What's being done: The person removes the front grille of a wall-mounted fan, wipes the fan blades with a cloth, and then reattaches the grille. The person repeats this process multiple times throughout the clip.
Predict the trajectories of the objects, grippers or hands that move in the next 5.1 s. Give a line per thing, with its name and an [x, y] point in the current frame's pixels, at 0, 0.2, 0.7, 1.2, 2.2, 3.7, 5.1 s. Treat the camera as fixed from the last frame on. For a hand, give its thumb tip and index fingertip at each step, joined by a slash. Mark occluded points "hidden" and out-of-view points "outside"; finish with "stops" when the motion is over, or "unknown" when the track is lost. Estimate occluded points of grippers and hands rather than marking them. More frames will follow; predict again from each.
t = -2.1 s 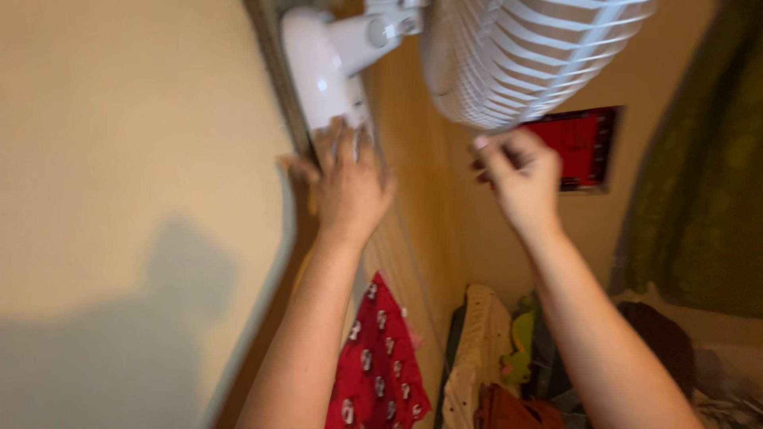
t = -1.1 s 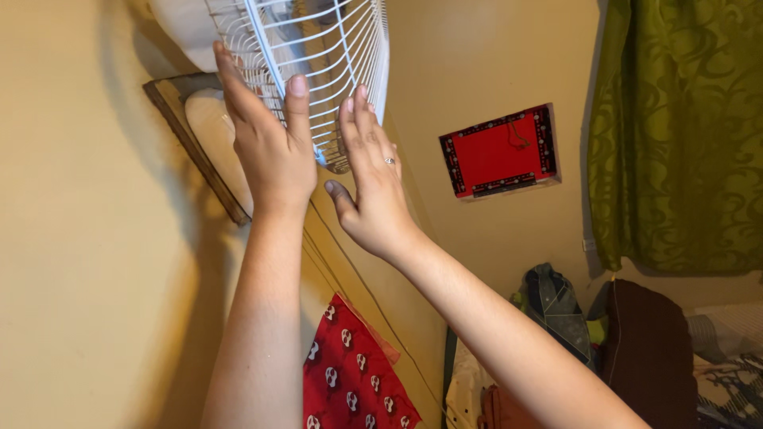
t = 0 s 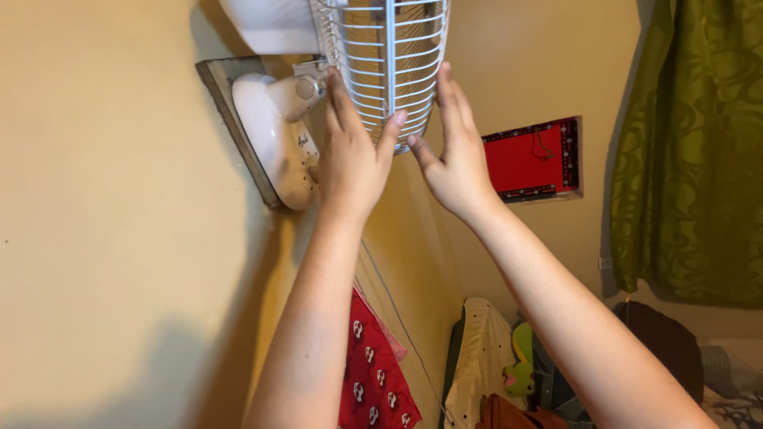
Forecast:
white wire front fan grille: [417, 57] [420, 57] [418, 90] [418, 90] [418, 90] [442, 20] [499, 27]
white fan head with rear grille: [334, 30] [335, 32] [370, 74] [370, 74] [370, 74] [370, 74] [386, 13]
left hand: [404, 115]/[328, 70] [405, 120]/[329, 75] [281, 202]/[263, 185] [284, 213]/[255, 185] [298, 227]/[264, 193] [412, 162]/[403, 167] [387, 118]/[395, 114]
right hand: [409, 140]/[447, 64] [409, 141]/[442, 64] [364, 195]/[375, 181] [307, 179]/[300, 187] [317, 191]/[308, 198] [422, 162]/[412, 138] [365, 189]/[376, 169]

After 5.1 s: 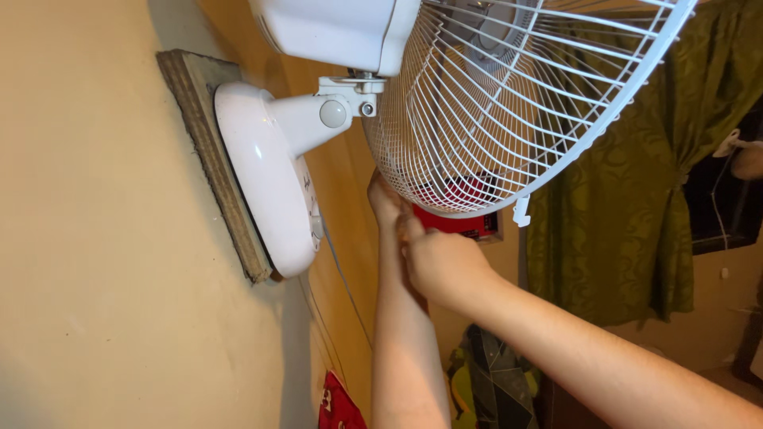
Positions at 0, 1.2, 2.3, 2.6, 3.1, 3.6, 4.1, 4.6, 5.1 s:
white wire front fan grille: [536, 66] [549, 64] [519, 25] [494, 61] [490, 44] [487, 52] [488, 66] [548, 190] [544, 324]
white fan head with rear grille: [423, 42] [437, 39] [399, 12] [386, 25] [386, 1] [387, 15] [392, 3] [429, 161] [429, 161]
left hand: [389, 163]/[396, 157] [379, 169]/[398, 160] [536, 89]/[510, 53] outside outside outside outside [621, 278]/[629, 250] [564, 331]/[549, 320]
right hand: [409, 253]/[415, 225] [428, 242]/[402, 204] outside outside outside outside outside [606, 159]/[628, 155] [649, 337]/[662, 328]

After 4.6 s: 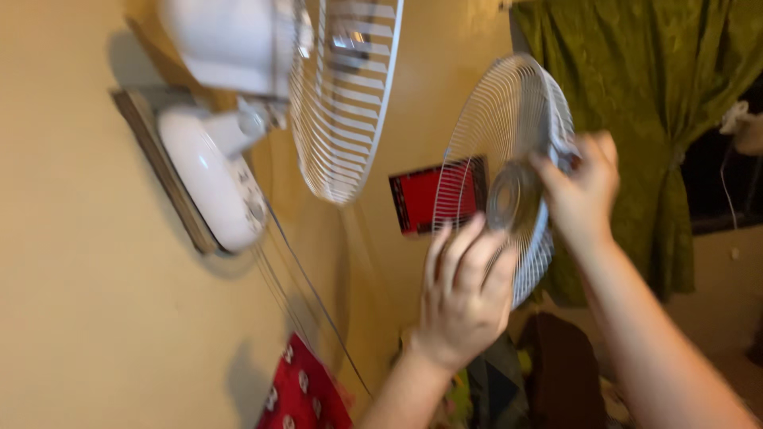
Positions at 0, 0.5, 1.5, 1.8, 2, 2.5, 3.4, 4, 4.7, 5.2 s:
white wire front fan grille: [510, 188] [508, 315] [522, 348] [482, 344] [503, 379] [522, 373] outside [464, 417] [456, 398] [446, 418]
left hand: [509, 266]/[512, 241] [517, 321]/[506, 311] [510, 286]/[488, 284] [539, 292]/[522, 287] [495, 299]/[477, 292] [422, 321]/[417, 320] [474, 331]/[458, 334] [448, 324]/[438, 337] [400, 321]/[408, 339] [424, 344]/[413, 322]
right hand: [537, 159]/[559, 155] [577, 326]/[589, 318] [553, 341]/[575, 306] [550, 314]/[550, 298] [580, 323]/[585, 318] [595, 333]/[640, 306] [490, 347]/[506, 345] [463, 351]/[481, 346] [447, 352]/[463, 344] [450, 338]/[470, 333]

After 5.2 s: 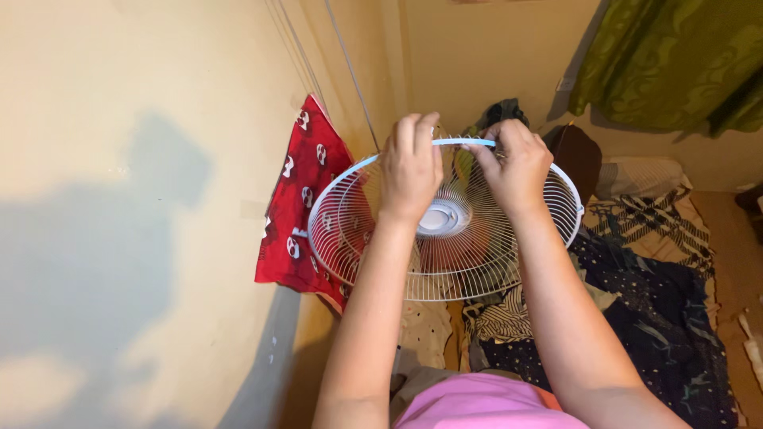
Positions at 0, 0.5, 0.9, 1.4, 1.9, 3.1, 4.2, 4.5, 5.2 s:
white wire front fan grille: [441, 218] [438, 216] [435, 232] [441, 200] [446, 215] [429, 233] [444, 209] [449, 234] [419, 217]
left hand: [436, 144]/[431, 116] [435, 148]/[436, 131] [448, 160]/[450, 155] [431, 137]/[433, 122] [426, 126]/[426, 118] [432, 154]/[440, 151] [445, 139]/[459, 105] [408, 152]/[411, 139] [435, 151]/[459, 111]
right hand: [468, 143]/[493, 141] [468, 147]/[489, 146] [467, 162]/[482, 156] [470, 137]/[492, 138] [464, 123]/[455, 114] [461, 156]/[473, 126] [462, 142]/[465, 130] [480, 153]/[494, 122] [435, 157]/[439, 142]

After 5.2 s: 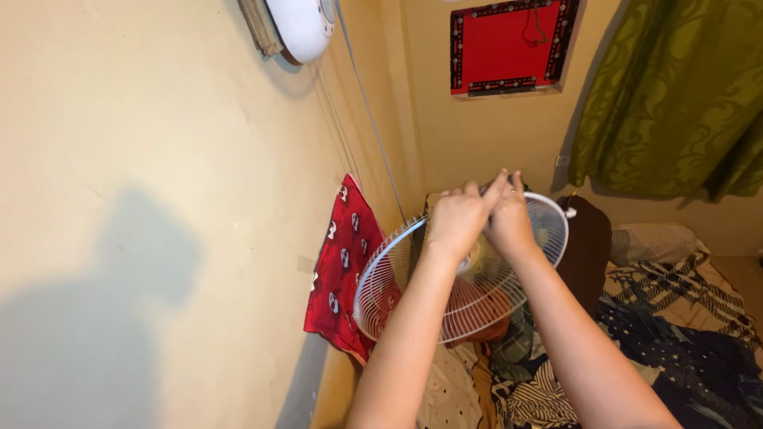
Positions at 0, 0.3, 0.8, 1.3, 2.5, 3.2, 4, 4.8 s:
left hand: [477, 203]/[496, 169] [469, 202]/[473, 183] [463, 205]/[463, 197] [448, 194]/[435, 200] [411, 213]/[398, 213] [461, 226]/[465, 216] [428, 211]/[431, 204] [424, 215]/[432, 200]
right hand: [474, 209]/[476, 196] [470, 210]/[472, 189] [466, 212]/[468, 201] [468, 210]/[478, 208] [521, 206]/[565, 175] [474, 219]/[476, 196] [478, 211]/[477, 187] [498, 188]/[504, 164]

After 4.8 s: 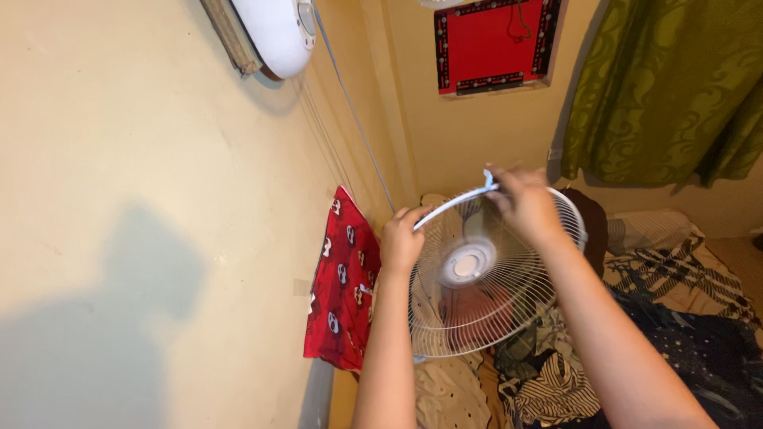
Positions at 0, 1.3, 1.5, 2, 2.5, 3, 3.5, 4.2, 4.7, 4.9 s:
white wire front fan grille: [472, 263] [477, 258] [489, 244] [526, 252] [517, 232] [553, 237] [531, 241] [521, 164] [519, 181] [526, 180]
left hand: [418, 224]/[426, 208] [556, 280]/[544, 245] [594, 276]/[579, 253] [662, 275]/[639, 258] [616, 270]/[588, 230] [552, 173]/[547, 175] [526, 166]/[503, 159] [573, 232]/[579, 200] [591, 156]/[572, 160] [580, 111]/[568, 122]
right hand: [493, 193]/[499, 168] [508, 202]/[516, 196] [536, 197]/[547, 192] [560, 207]/[564, 197] [579, 186]/[584, 181] [608, 207]/[616, 203] [577, 228]/[584, 222] [598, 200]/[615, 179] [582, 234]/[606, 213] [576, 249]/[601, 228]

